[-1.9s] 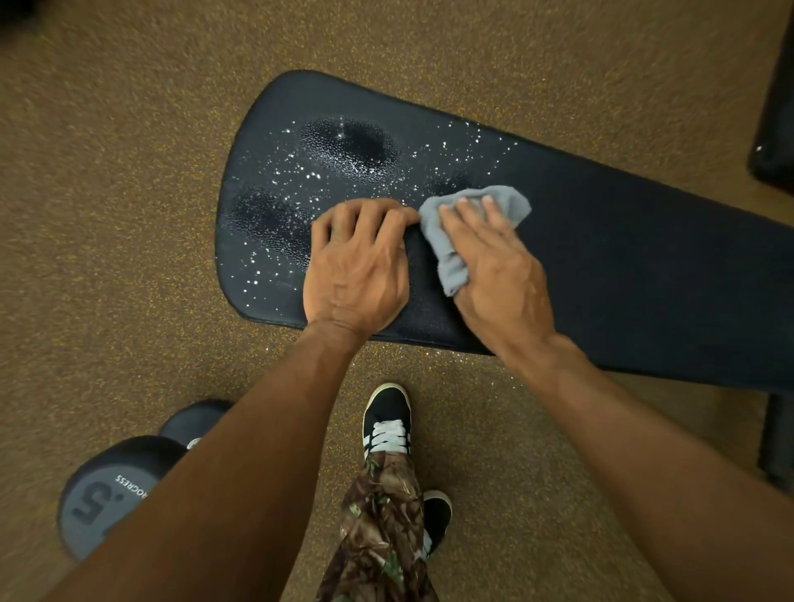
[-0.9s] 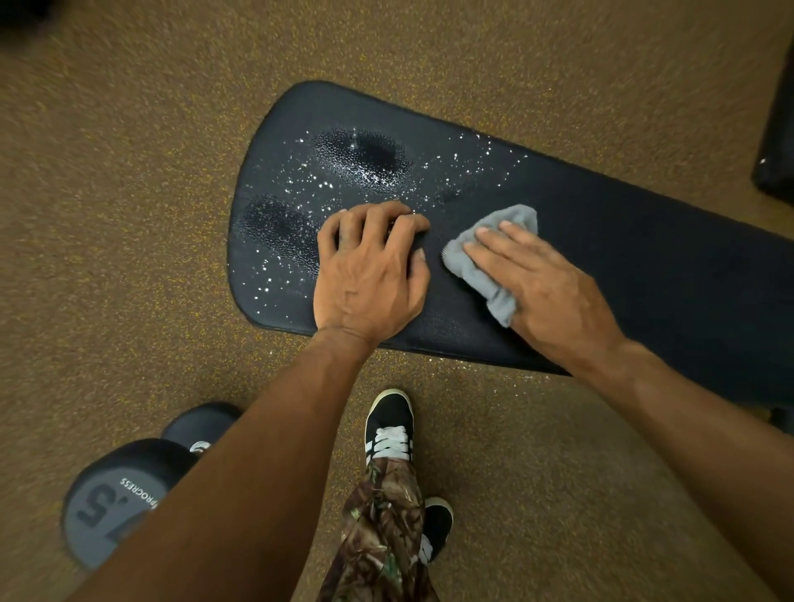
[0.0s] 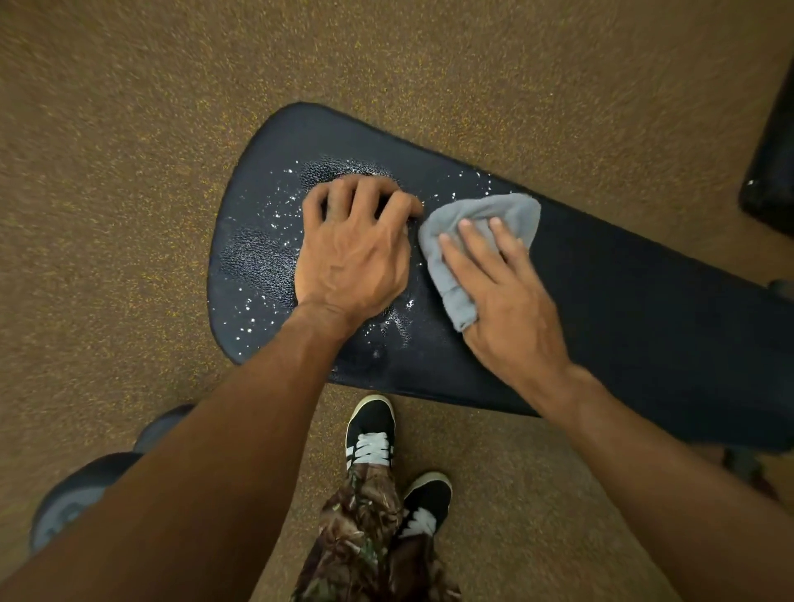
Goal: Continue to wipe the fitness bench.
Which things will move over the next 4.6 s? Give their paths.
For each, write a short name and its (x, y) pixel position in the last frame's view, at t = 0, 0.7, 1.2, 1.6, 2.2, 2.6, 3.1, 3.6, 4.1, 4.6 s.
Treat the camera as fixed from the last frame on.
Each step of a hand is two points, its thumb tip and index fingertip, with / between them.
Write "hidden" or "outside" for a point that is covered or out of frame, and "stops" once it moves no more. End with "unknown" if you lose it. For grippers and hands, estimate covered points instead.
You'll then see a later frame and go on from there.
light gray-blue towel: (474, 243) (478, 219) (469, 215) (485, 206) (487, 224) (477, 205) (481, 162) (448, 172) (445, 220) (464, 234)
left hand: (395, 223)/(403, 207) (396, 223)/(403, 207) (396, 221)/(400, 206) (396, 220)/(400, 203) (404, 224)/(404, 202) (404, 223)/(404, 201) (404, 224)/(404, 203) (403, 226)/(400, 203) (373, 222)/(381, 206) (364, 203)/(375, 168)
right hand: (465, 287)/(452, 237) (479, 247)/(472, 206) (470, 245)/(459, 203) (483, 226)/(469, 188) (493, 256)/(471, 206) (501, 221)/(482, 158) (480, 183)/(483, 135) (430, 205)/(421, 161) (451, 274)/(418, 221) (471, 190)/(441, 174)

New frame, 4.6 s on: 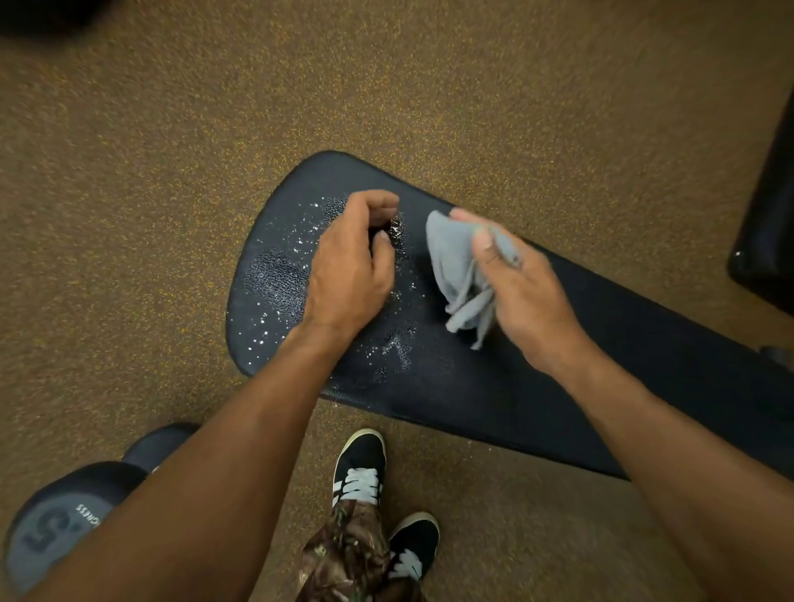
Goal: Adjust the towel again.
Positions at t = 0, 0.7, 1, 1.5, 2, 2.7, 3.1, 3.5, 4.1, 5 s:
light gray-blue towel: (464, 269) (480, 268) (467, 283) (461, 220) (457, 252) (465, 257) (426, 242) (423, 247) (410, 287) (399, 198)
left hand: (378, 237)/(391, 209) (487, 289)/(468, 285) (460, 294)/(459, 273) (398, 110)/(369, 129) (335, 152)/(390, 185) (365, 303)/(373, 257) (345, 255)/(332, 252) (314, 207)/(306, 212) (395, 229)/(432, 241) (331, 192)/(312, 197)
right hand: (472, 231)/(447, 217) (547, 207)/(452, 220) (483, 256)/(464, 212) (517, 167)/(523, 225) (617, 196)/(469, 211) (583, 174)/(563, 206) (503, 262)/(510, 216) (520, 228)/(508, 209) (401, 265)/(386, 264) (405, 158)/(401, 164)

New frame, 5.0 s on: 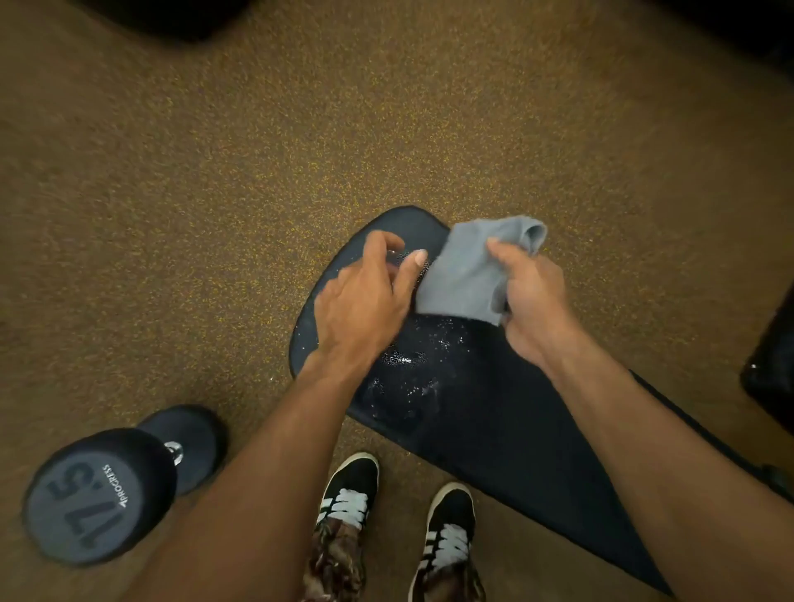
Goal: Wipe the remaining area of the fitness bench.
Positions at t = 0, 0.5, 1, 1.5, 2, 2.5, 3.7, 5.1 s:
light gray-blue towel: (474, 268) (432, 277) (428, 255) (414, 276) (413, 260) (374, 245) (381, 261) (406, 286)
left hand: (418, 251)/(397, 248) (388, 296)/(381, 291) (370, 302)/(380, 287) (366, 306)/(376, 287) (360, 303)/(366, 289) (368, 301)/(360, 302) (368, 293)/(358, 301) (366, 295)/(361, 298)
right hand: (487, 238)/(483, 241) (448, 325)/(421, 276) (425, 296)/(410, 243) (441, 311)/(400, 262) (431, 284)/(403, 240) (380, 265)/(360, 222) (394, 295)/(362, 264) (414, 335)/(386, 282)

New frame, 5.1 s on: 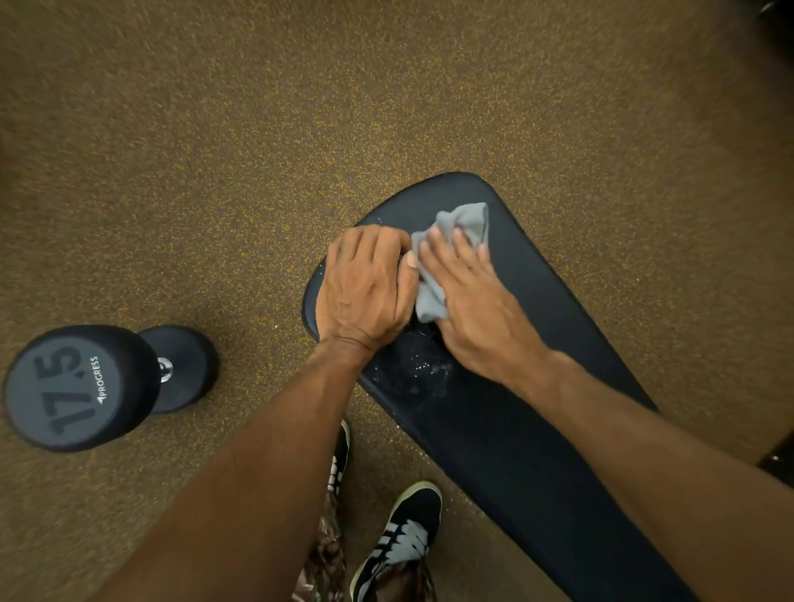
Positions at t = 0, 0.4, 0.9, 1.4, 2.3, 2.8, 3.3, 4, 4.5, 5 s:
light gray-blue towel: (447, 254) (451, 267) (464, 293) (473, 289) (467, 300) (456, 336) (454, 369) (422, 372) (409, 410) (416, 405)
left hand: (405, 248)/(397, 253) (404, 249)/(397, 253) (407, 249)/(397, 253) (427, 255)/(412, 249) (439, 275)/(430, 266) (428, 265)/(427, 260) (428, 268)/(427, 263) (424, 265)/(425, 262) (416, 261)/(424, 261) (414, 258)/(423, 258)
right hand: (441, 308)/(427, 245) (458, 316)/(433, 260) (483, 342)/(449, 284) (482, 332)/(464, 272) (453, 339)/(461, 279) (451, 381)/(449, 314) (444, 421)/(452, 349) (407, 424)/(412, 349) (407, 469)/(402, 389) (413, 454)/(413, 378)

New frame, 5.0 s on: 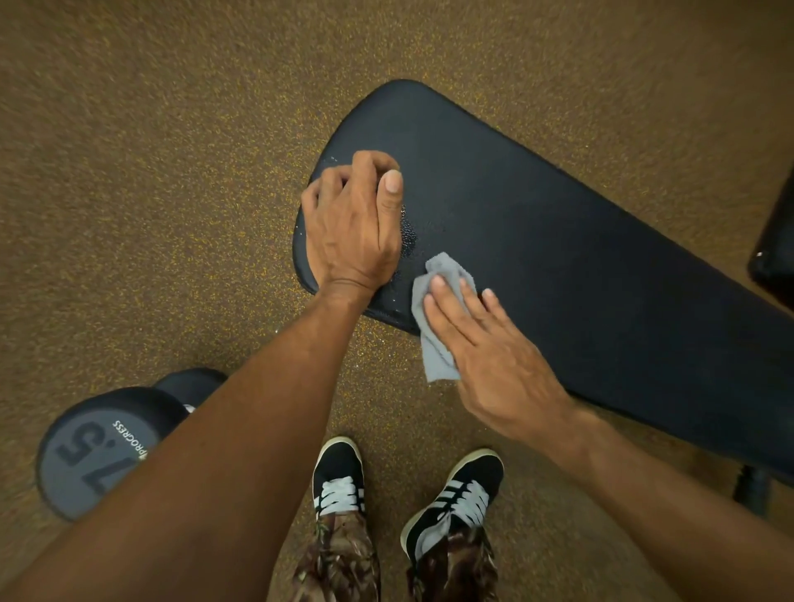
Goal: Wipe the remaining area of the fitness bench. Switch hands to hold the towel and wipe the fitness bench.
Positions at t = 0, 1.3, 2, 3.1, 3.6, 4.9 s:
light gray-blue towel: (444, 314) (404, 299) (403, 289) (314, 230) (322, 233) (330, 229)
left hand: (385, 163)/(391, 174) (400, 277)/(384, 244) (368, 246)/(350, 239) (346, 245)/(328, 222) (362, 241)/(304, 211) (374, 239)/(346, 197)
right hand: (460, 358)/(431, 292) (428, 278)/(414, 261) (414, 264)/(406, 249) (398, 263)/(398, 273) (385, 258)/(388, 252) (424, 217)/(422, 152)

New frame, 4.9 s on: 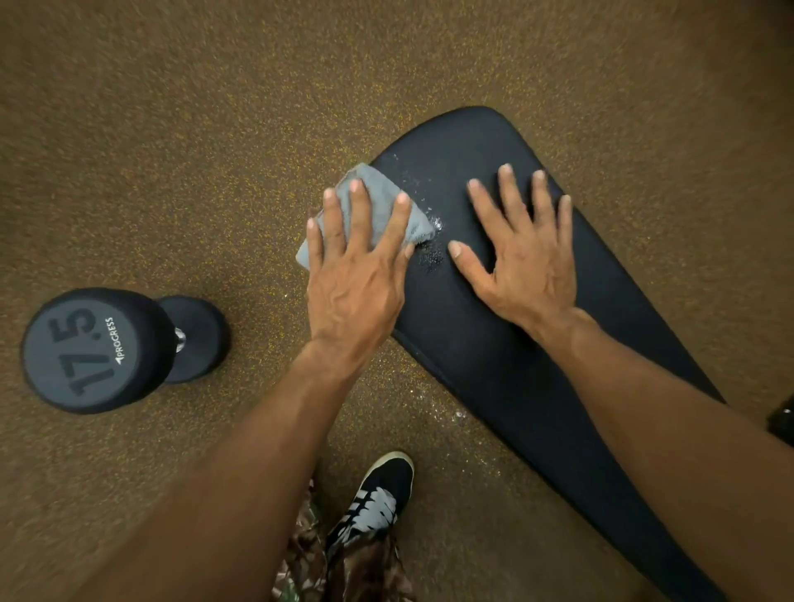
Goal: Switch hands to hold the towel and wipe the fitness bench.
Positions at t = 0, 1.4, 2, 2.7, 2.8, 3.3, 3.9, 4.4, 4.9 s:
light gray-blue towel: (366, 220) (388, 234) (377, 237) (388, 293) (390, 310) (387, 298) (378, 293) (360, 217) (380, 207)
left hand: (403, 244)/(393, 196) (440, 256)/(408, 218) (414, 241)/(387, 206) (411, 303)/(406, 267) (400, 329)/(396, 289) (417, 305)/(405, 267) (383, 313)/(369, 277) (388, 219)/(356, 190) (421, 214)/(409, 183)

